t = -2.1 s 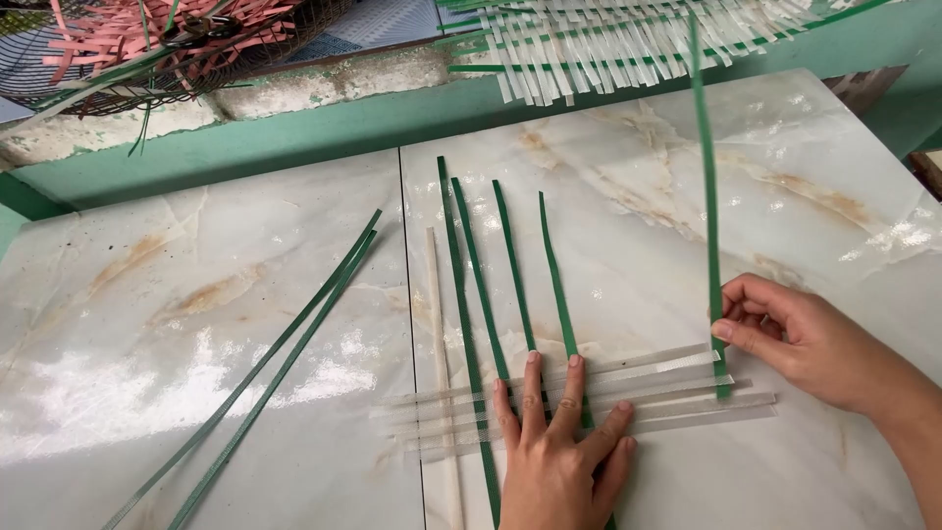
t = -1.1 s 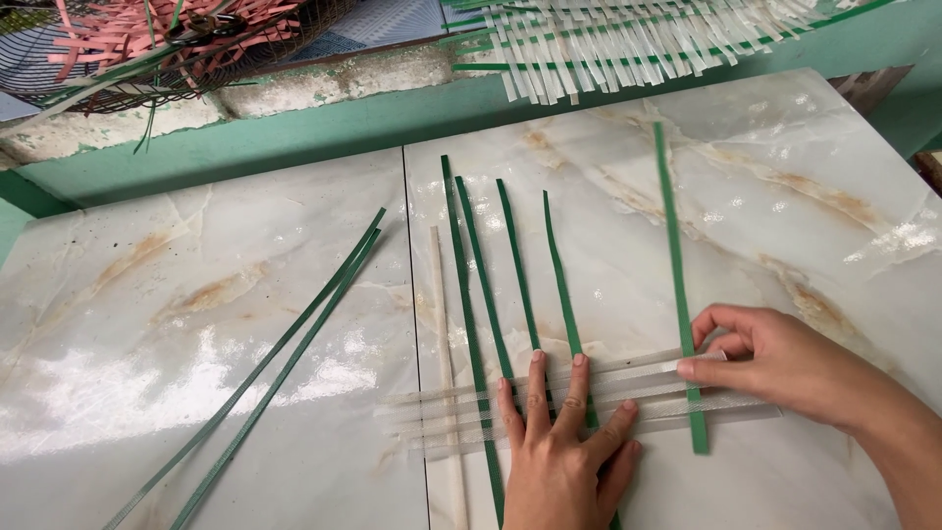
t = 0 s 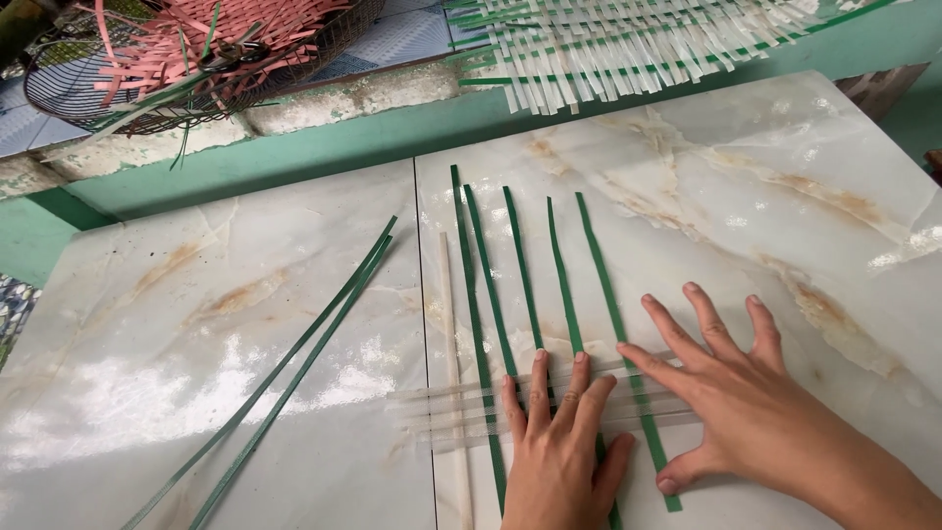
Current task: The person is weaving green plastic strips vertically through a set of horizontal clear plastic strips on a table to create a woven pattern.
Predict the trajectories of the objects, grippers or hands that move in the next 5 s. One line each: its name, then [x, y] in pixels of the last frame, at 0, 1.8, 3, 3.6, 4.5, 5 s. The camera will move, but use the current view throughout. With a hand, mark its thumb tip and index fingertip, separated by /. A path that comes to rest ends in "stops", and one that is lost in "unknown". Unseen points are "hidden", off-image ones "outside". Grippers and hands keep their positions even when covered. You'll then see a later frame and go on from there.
right hand: [663, 498]/[623, 349] [658, 504]/[677, 466] [675, 496]/[645, 451] [677, 498]/[647, 450] [681, 460]/[677, 424] [663, 463]/[645, 432]

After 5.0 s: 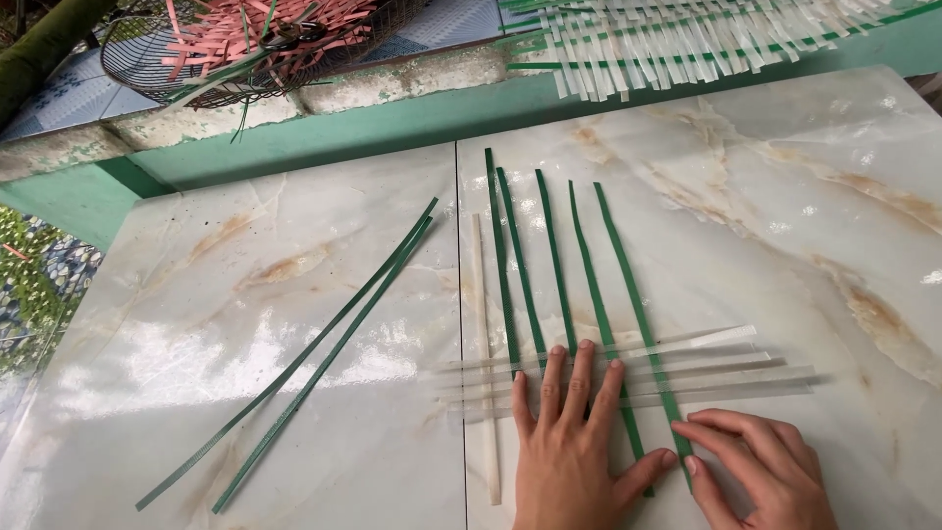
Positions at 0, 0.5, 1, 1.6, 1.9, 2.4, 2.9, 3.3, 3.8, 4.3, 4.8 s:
left hand: [675, 451]/[620, 362] [676, 451]/[617, 362] [670, 444]/[617, 364] [625, 420]/[609, 354] [549, 422]/[565, 382] [589, 470]/[594, 430] [591, 463]/[595, 431] [594, 464]/[594, 434] [588, 463]/[594, 437] [567, 463]/[586, 424] [495, 463]/[527, 394]
right hand: [694, 453]/[677, 421] [696, 448]/[674, 422] [694, 449]/[675, 419] [700, 452]/[685, 417] [710, 452]/[697, 416] [665, 477]/[641, 440] [661, 473]/[625, 454] [667, 468]/[626, 455] [667, 472]/[628, 456] [668, 473]/[629, 457] [671, 474]/[634, 451]

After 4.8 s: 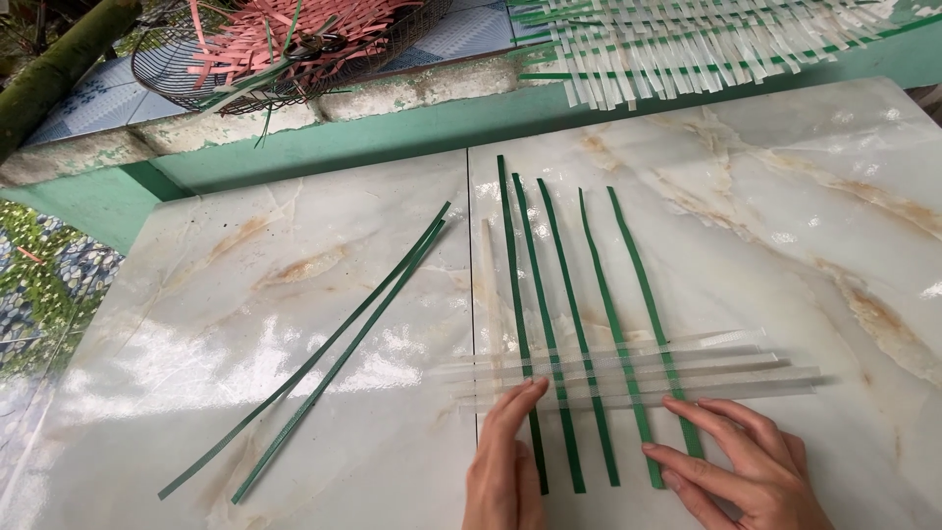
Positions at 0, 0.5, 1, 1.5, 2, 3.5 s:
left hand: [508, 455]/[540, 389] [398, 450]/[411, 419] [408, 447]/[418, 418] [412, 446]/[419, 420] [413, 445]/[417, 419] [334, 393]/[324, 363]
right hand: [678, 470]/[643, 447] [766, 423]/[756, 397] [772, 421]/[761, 399] [779, 424]/[762, 405] [781, 425]/[760, 410] [770, 422]/[759, 400]

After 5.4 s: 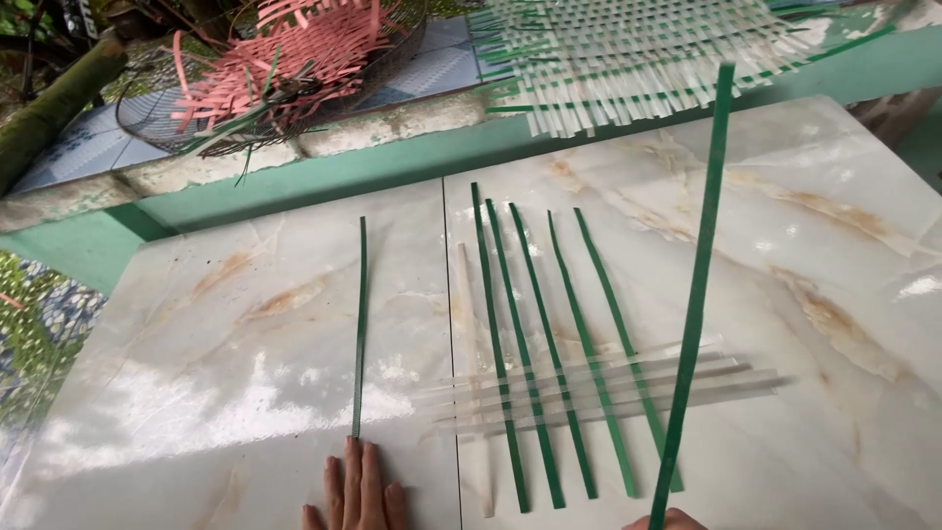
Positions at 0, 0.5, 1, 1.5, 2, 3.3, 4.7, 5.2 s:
long green plastic strip: hidden hidden [908, 359] [780, 178] [825, 200] [715, 203] [718, 211] [755, 215]
left hand: [390, 482]/[368, 445] [610, 417]/[614, 380] [689, 426]/[666, 371] [687, 425]/[667, 371] [686, 423]/[665, 370] [681, 425]/[662, 365] [675, 426]/[665, 386] [675, 425]/[665, 382]

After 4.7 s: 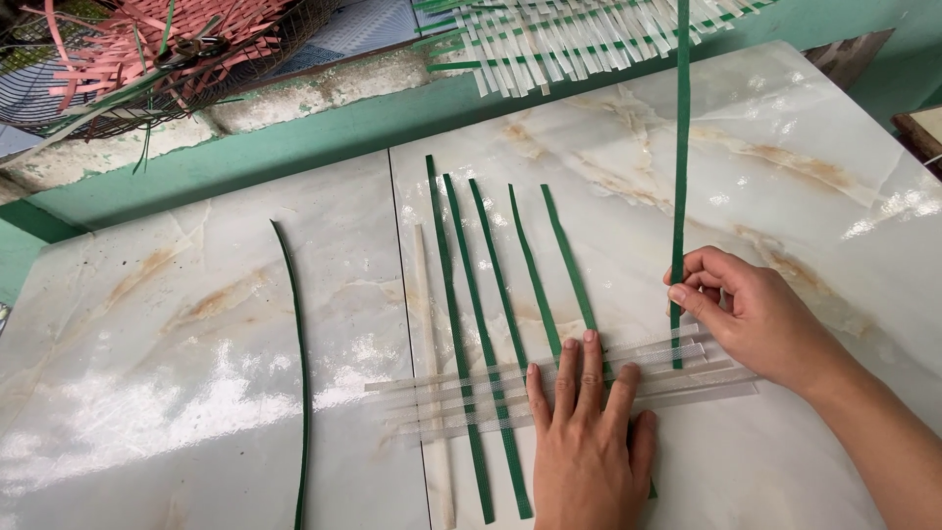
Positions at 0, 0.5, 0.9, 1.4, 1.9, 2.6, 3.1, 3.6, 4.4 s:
long green plastic strip: [681, 177] [721, 179] [698, 179] [664, 207] [691, 197] [646, 234] [643, 244] [616, 294] [640, 292]
left hand: [645, 415]/[633, 372] [645, 414]/[633, 369] [649, 412]/[633, 369] [656, 416]/[641, 397] [650, 413]/[639, 404] [644, 413]/[638, 400] [648, 412]/[640, 401] [646, 415]/[637, 402] [651, 412]/[651, 397]
right hand: [672, 291]/[675, 299] [687, 296]/[679, 297] [678, 298]/[678, 307] [670, 297]/[665, 295] [682, 307]/[694, 316] [668, 324]/[676, 320] [672, 319]/[685, 333] [706, 362]/[663, 305] [677, 439]/[641, 300]

